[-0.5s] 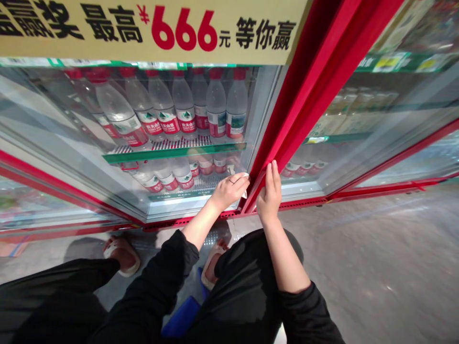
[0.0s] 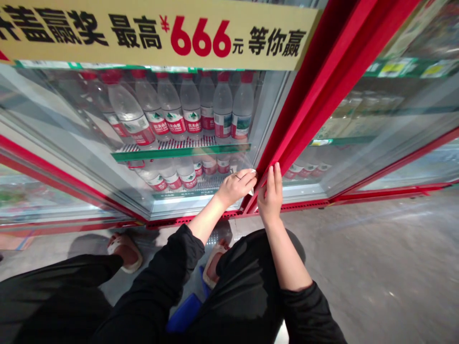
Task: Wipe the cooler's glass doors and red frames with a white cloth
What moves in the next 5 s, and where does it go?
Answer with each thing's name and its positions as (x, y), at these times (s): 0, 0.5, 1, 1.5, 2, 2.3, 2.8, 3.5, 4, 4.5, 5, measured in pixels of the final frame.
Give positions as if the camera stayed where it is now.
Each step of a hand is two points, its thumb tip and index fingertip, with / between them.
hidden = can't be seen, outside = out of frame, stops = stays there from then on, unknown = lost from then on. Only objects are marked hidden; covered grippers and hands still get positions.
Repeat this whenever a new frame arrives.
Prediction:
crumpled white cloth: (250, 182) (250, 187) (251, 188) (234, 183) (222, 186) (229, 177) (210, 176) (196, 177) (184, 183) (185, 186) (185, 189)
left hand: (249, 180)/(254, 180) (251, 183)/(253, 185) (250, 183)/(253, 184) (233, 187)/(237, 187) (221, 189)/(227, 189) (225, 184)/(232, 182) (207, 182)/(216, 179) (193, 183)/(204, 179) (179, 188)/(190, 186) unknown
right hand: (266, 185)/(268, 167) (267, 186)/(267, 168) (266, 186)/(268, 168) (257, 192)/(255, 172) (257, 194)/(256, 174) (248, 194)/(242, 176) (241, 193)/(237, 172) (227, 199)/(222, 175) (223, 201)/(213, 179) (218, 203)/(208, 181) (208, 204)/(194, 182)

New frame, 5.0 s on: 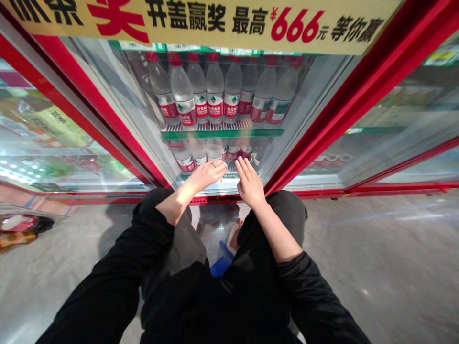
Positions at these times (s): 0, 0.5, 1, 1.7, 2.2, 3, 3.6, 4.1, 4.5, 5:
crumpled white cloth: (222, 167) (209, 158) (195, 164) (187, 160) (181, 159) (181, 163) (159, 159) (149, 163) (162, 168) (168, 171)
left hand: (221, 171)/(225, 172) (206, 162)/(213, 160) (193, 166)/(200, 165) (184, 165)/(193, 161) (177, 163)/(186, 160) (179, 166)/(185, 165) (154, 161)/(160, 155) (143, 162)/(143, 155) (155, 165)/(155, 159) (161, 168)/(161, 165)
right hand: (243, 181)/(235, 160) (242, 181)/(234, 160) (235, 181)/(224, 161) (221, 182)/(211, 161) (215, 179)/(205, 159) (214, 179)/(204, 157) (204, 180)/(192, 159) (198, 182)/(183, 162) (199, 181)/(185, 161) (201, 181)/(187, 160)

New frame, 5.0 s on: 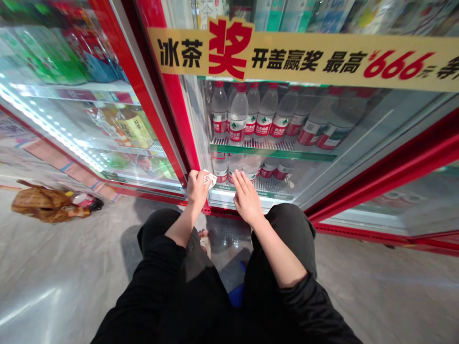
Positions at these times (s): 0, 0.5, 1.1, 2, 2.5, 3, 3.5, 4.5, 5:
crumpled white cloth: (210, 180) (214, 182) (206, 177) (218, 183) (223, 182) (230, 183) (234, 183) (229, 182) (224, 183)
left hand: (204, 176)/(205, 173) (211, 181)/(213, 178) (201, 176)/(203, 172) (215, 182)/(220, 180) (222, 182)/(228, 180) (226, 181)/(233, 180) (232, 184)/(236, 184) (231, 183)/(228, 176) (220, 185)/(222, 178)
right hand: (239, 195)/(232, 173) (239, 195)/(231, 173) (242, 195)/(236, 174) (244, 196)/(237, 174) (246, 196)/(239, 174) (250, 196)/(243, 175) (252, 197)/(245, 176) stops

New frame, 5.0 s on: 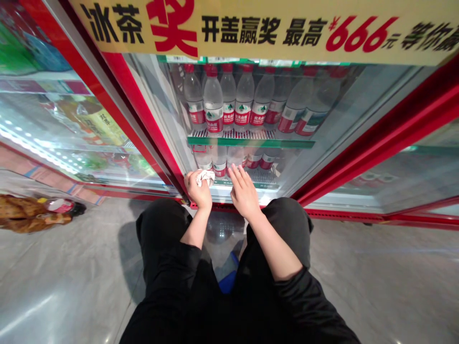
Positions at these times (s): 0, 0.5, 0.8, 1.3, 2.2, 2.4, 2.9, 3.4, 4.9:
crumpled white cloth: (205, 177) (203, 175) (237, 175) (248, 176) (250, 173) (247, 176) (259, 172) (271, 173) (310, 178)
left hand: (202, 180)/(203, 173) (201, 178)/(201, 175) (229, 175)/(233, 174) (241, 177)/(245, 171) (229, 176)/(232, 170) (223, 168)/(229, 163) (233, 169)/(240, 164) (234, 171)/(242, 165) (245, 177)/(253, 169)
right hand: (237, 190)/(228, 168) (259, 189)/(256, 166) (265, 191)/(266, 167) (262, 184)/(255, 174) (250, 176)/(250, 170) (247, 179)/(247, 173) (259, 175)/(260, 169) (271, 177)/(272, 172) (310, 181)/(312, 176)

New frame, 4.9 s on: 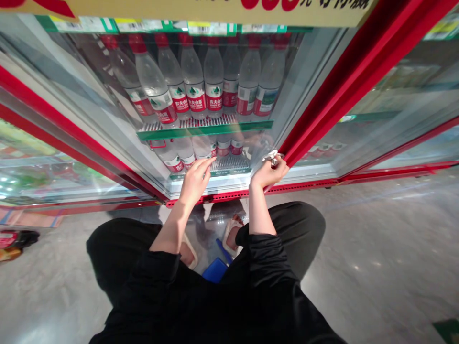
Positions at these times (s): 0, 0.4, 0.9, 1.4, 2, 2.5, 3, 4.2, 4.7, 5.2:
crumpled white cloth: (272, 158) (276, 157) (273, 157) (259, 161) (232, 162) (211, 165) (189, 170) (140, 184) (151, 179) (160, 172)
left hand: (208, 168)/(216, 159) (205, 168)/(213, 159) (204, 170)/(211, 161) (181, 172)/(189, 164) (142, 174)/(152, 165) (134, 178)/(145, 170) (120, 179)/(131, 171) (113, 185)/(128, 171) (122, 185)/(139, 172) (131, 184)/(147, 169)
right hand: (272, 161)/(273, 155) (276, 161)/(276, 156) (273, 162)/(274, 156) (256, 165)/(258, 159) (230, 167)/(232, 163) (211, 170)/(211, 166) (189, 173)/(190, 171) (145, 185)/(138, 179) (155, 183)/(152, 177) (163, 176)/(161, 173)

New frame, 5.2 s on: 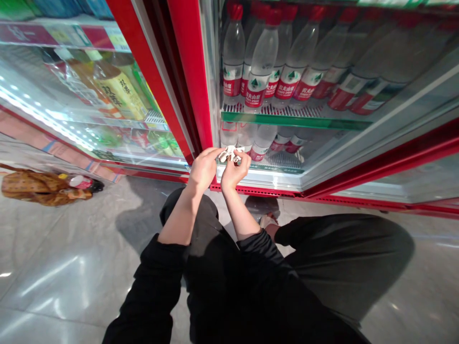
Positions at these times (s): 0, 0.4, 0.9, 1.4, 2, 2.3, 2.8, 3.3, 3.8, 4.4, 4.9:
crumpled white cloth: (230, 155) (242, 154) (253, 155) (266, 160) (271, 168) (283, 165) (290, 168) (303, 170) (318, 172) (343, 167) (339, 169)
left hand: (209, 160)/(224, 149) (217, 160)/(234, 151) (227, 162)/(244, 153) (239, 162)/(257, 155) (254, 163)/(273, 156) (260, 164)/(279, 157) (268, 165)/(288, 159) (282, 168)/(301, 162) (290, 169)/(310, 163) (298, 169)/(318, 163) (300, 169)/(316, 170)
right hand: (232, 159)/(231, 155) (242, 158)/(243, 156) (252, 159)/(253, 157) (266, 162)/(268, 161) (274, 167)/(274, 166) (283, 166)/(284, 165) (291, 169)/(293, 167) (306, 171)/(307, 169) (321, 172)/(324, 170) (342, 171)/(344, 167) (332, 173)/(339, 167)

